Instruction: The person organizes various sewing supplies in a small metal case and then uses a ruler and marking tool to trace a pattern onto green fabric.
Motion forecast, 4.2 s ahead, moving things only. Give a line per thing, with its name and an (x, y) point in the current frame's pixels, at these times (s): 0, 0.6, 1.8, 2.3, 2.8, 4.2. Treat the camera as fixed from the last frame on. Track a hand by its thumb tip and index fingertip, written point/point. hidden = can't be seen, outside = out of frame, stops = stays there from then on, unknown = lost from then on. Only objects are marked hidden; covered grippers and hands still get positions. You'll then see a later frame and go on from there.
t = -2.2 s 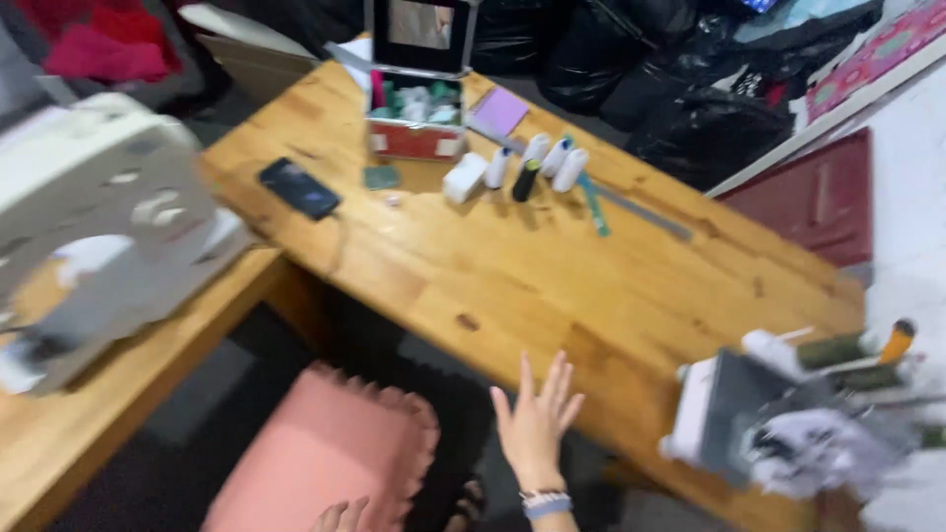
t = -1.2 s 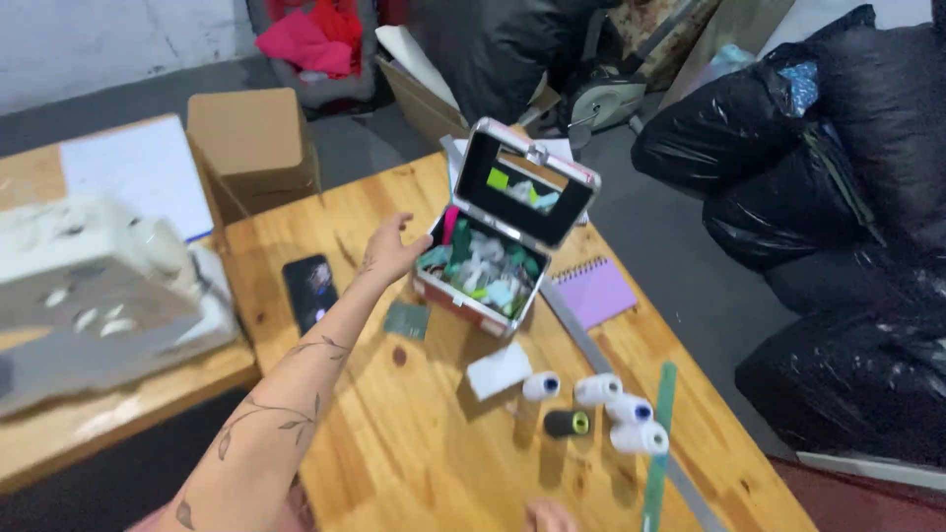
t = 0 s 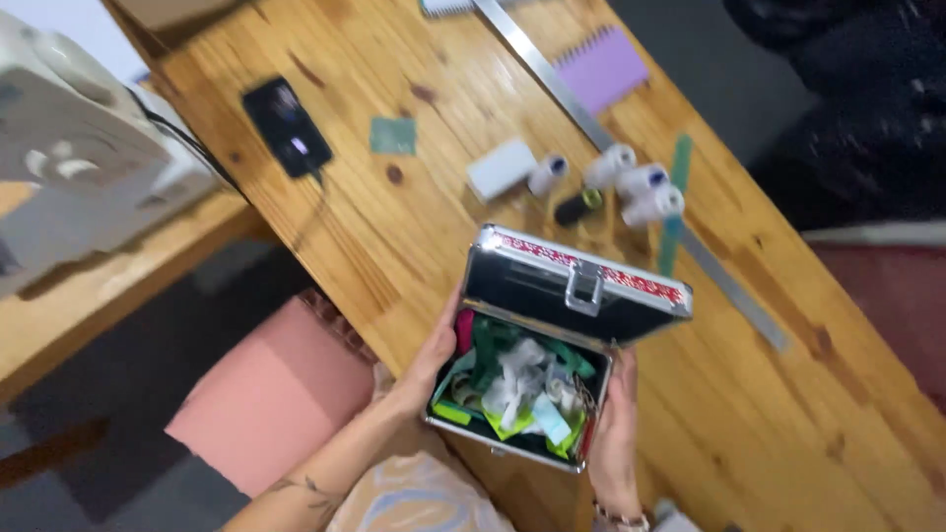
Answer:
red and silver metal case: (535, 355) (557, 382) stops
green measuring tape: (517, 344) (517, 344) (703, 442) (710, 453) (710, 440) (668, 409)
bundle of white printed ribbon and labels: (525, 384) (525, 384) (684, 473) (682, 478) (666, 431) (636, 442)
left hand: (442, 330)/(459, 286) (455, 389)/(457, 357) (495, 419)/(516, 413) (529, 461)/(588, 414) (512, 422)/(518, 387) (524, 448)/(529, 434)
right hand: (612, 376)/(614, 339) (550, 452)/(515, 406) (660, 486)/(674, 466) (665, 490)/(684, 465) (655, 442)/(698, 455) (567, 448)/(566, 429)

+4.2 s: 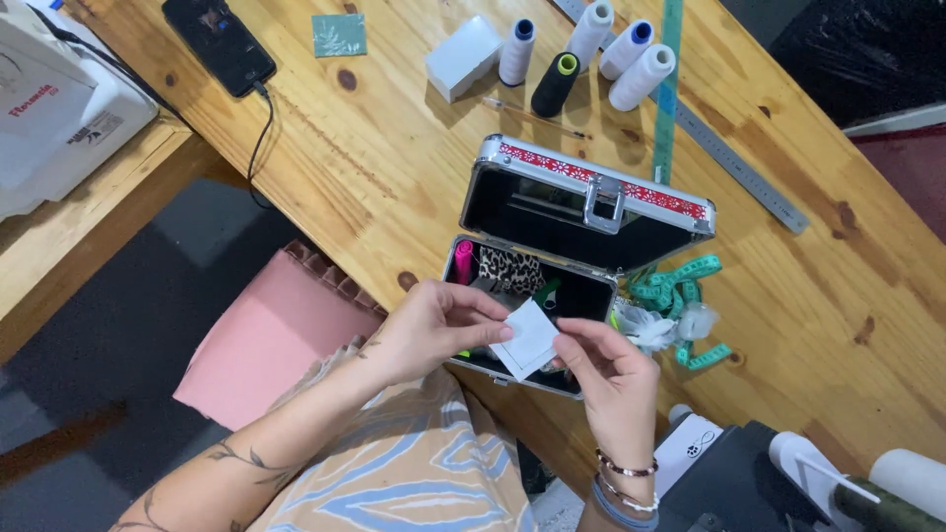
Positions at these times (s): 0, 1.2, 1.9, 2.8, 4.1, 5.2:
small white paper triangle: (523, 338) (508, 350) (408, 230) stops
pink highlighter: (464, 262) (464, 262) (464, 262) (464, 262) (519, 287) (507, 248)
leopard print fabric strip: (510, 269) (510, 269) (510, 269) (486, 278) (508, 270) hidden
left hand: (510, 337)/(517, 325) (497, 353)/(501, 352) (404, 244)/(401, 230) (442, 328)/(437, 301) (436, 302)/(440, 287) (521, 319)/(507, 323)
right hand: (561, 338)/(560, 320) (570, 360)/(580, 334) (492, 333)/(490, 310) (462, 304)/(476, 302) (554, 313)/(548, 278) (605, 337)/(602, 325)

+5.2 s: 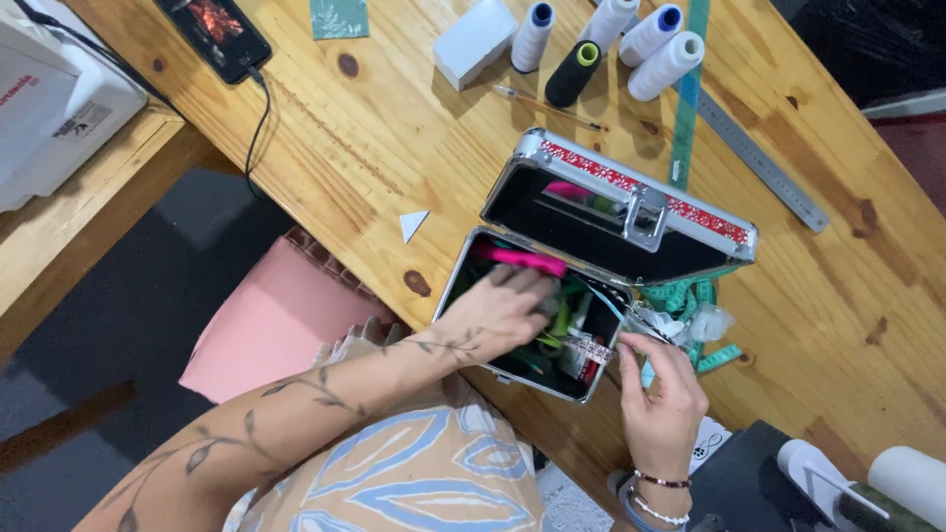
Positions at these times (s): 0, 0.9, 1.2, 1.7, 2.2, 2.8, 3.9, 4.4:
pink highlighter: (525, 260) (489, 238) (488, 241) (490, 243) (490, 244) (503, 244) stops
clear bag of small thread spools: hidden (535, 273) (533, 273) (532, 270) (530, 269) (513, 281) hidden hidden
red and white needle packet: hidden hidden (589, 358) (612, 388) (600, 365) (594, 356) hidden hidden
left hand: (535, 326)/(520, 329) (517, 300)/(519, 295) (516, 300)/(517, 296) (517, 298)/(516, 297) (524, 299)/(522, 297) (563, 360)/(562, 346) (530, 305)/(545, 305) (522, 290)/(548, 285)
right hand: (624, 350)/(621, 337) (534, 346)/(555, 344) (584, 370)/(591, 371) (623, 404)/(629, 413) (586, 363)/(597, 360) (589, 361)/(599, 361) (514, 354)/(526, 345) (554, 338)/(547, 329)

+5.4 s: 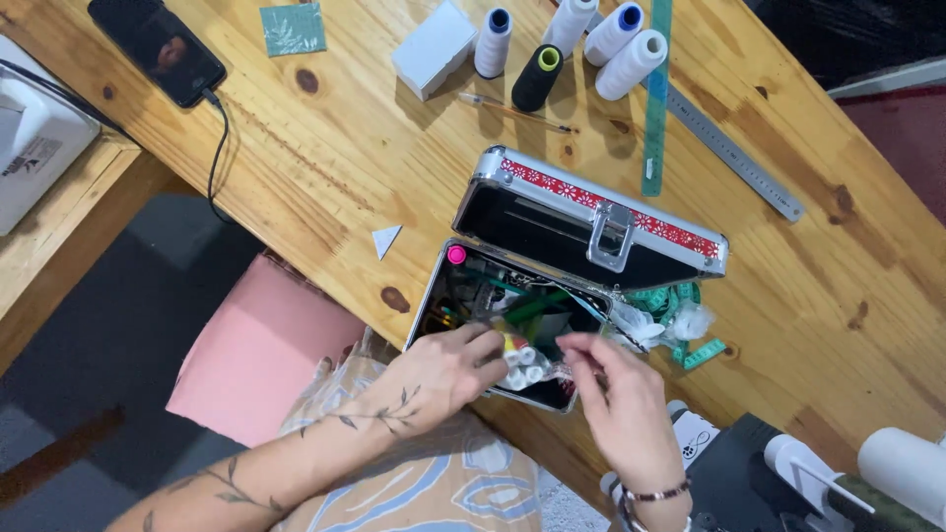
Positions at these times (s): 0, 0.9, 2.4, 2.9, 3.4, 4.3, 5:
pink highlighter: (457, 256) (457, 256) (457, 256) (457, 256) (477, 319) (579, 303) (668, 338)
clear bag of small thread spools: (520, 362) (476, 362) (460, 374) (448, 354) (439, 266) (435, 253) (471, 284)
left hand: (482, 368)/(494, 366) (463, 382)/(458, 388) (450, 408)/(444, 401) (438, 385)/(424, 377) (425, 287)/(406, 283) (419, 268)/(393, 266) (517, 337)/(515, 318)
right hand: (567, 362)/(553, 348) (498, 300)/(488, 276) (548, 337)/(514, 310) (522, 303)/(510, 289) (466, 338)/(485, 326) (558, 335)/(565, 314) (609, 348)/(616, 331)

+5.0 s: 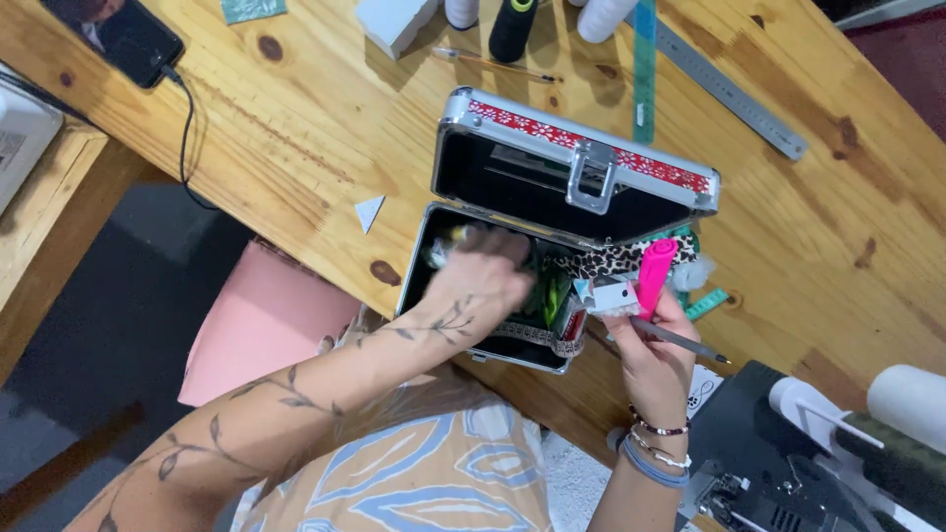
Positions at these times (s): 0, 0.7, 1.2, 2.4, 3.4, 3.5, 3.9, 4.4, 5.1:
large white paper triangle: hidden hidden (511, 275) (323, 161) stops
white paper pattern piece: hidden hidden hidden hidden hidden hidden hidden (518, 256) (472, 237)
pink highlighter: (653, 276) (646, 286) (655, 285) (678, 278) (664, 280) (662, 281) (677, 285) (694, 298) (597, 278)
clear bag of small thread spools: (455, 245) (474, 238) stops
green highlighter: hidden hidden hidden hidden hidden hidden hidden (533, 238) (468, 255)
left hand: (511, 299)/(507, 280) (518, 292)/(494, 302) (512, 278)/(512, 272) (529, 304)/(543, 305) (469, 310)/(468, 299) (494, 322)/(488, 297) (544, 283)/(546, 260) (516, 271)/(530, 233) (480, 268)/(482, 244)
right hand: (601, 299)/(608, 282) (595, 312)/(606, 291) (600, 308)/(610, 287) (617, 298)/(629, 278) (609, 306)/(626, 285) (607, 307)/(626, 284) (609, 303)/(629, 279) (620, 313)/(641, 294) (566, 308)/(583, 286)

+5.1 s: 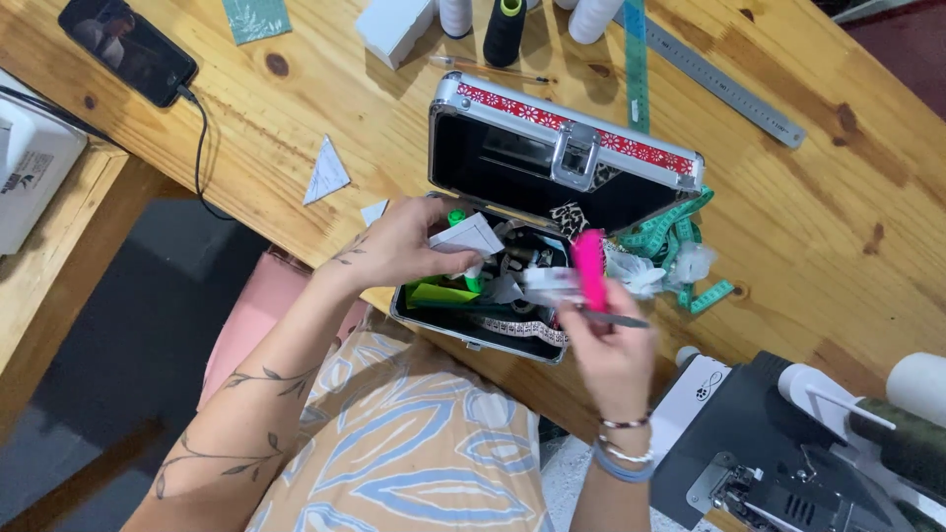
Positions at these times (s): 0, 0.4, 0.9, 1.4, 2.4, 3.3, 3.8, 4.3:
bundle of white printed ribbon and labels: (633, 275) (633, 275) (633, 275) (633, 275) (633, 275) (635, 269) (669, 277) (683, 325)
white paper pattern piece: (469, 236) (478, 291) hidden hidden (501, 291) stops
pink highlighter: (591, 270) (493, 291) (498, 316) stops
leopard print fabric strip: (571, 222) (571, 222) (571, 222) (620, 272) (659, 303) (527, 257) (523, 261) (460, 244)
green highlighter: (466, 254) (458, 260) (502, 284) (541, 306) (541, 306) (541, 306) (541, 306) hidden
teal pencil: hidden hidden (576, 289) (576, 321) (569, 258) stops
left hand: (476, 264)/(478, 242) (467, 290)/(486, 259) (533, 300)/(551, 253) (547, 346)/(555, 303) (505, 246)/(505, 240) (496, 277)/(499, 268) (499, 264)/(503, 257) (644, 346)/(660, 321)
right hand: (562, 301)/(578, 278) (509, 326)/(506, 295) (578, 281)/(611, 270) (614, 285)/(619, 288) (647, 296)/(653, 300) (615, 268)/(618, 254) (651, 286)/(673, 276) (678, 339)/(678, 337)

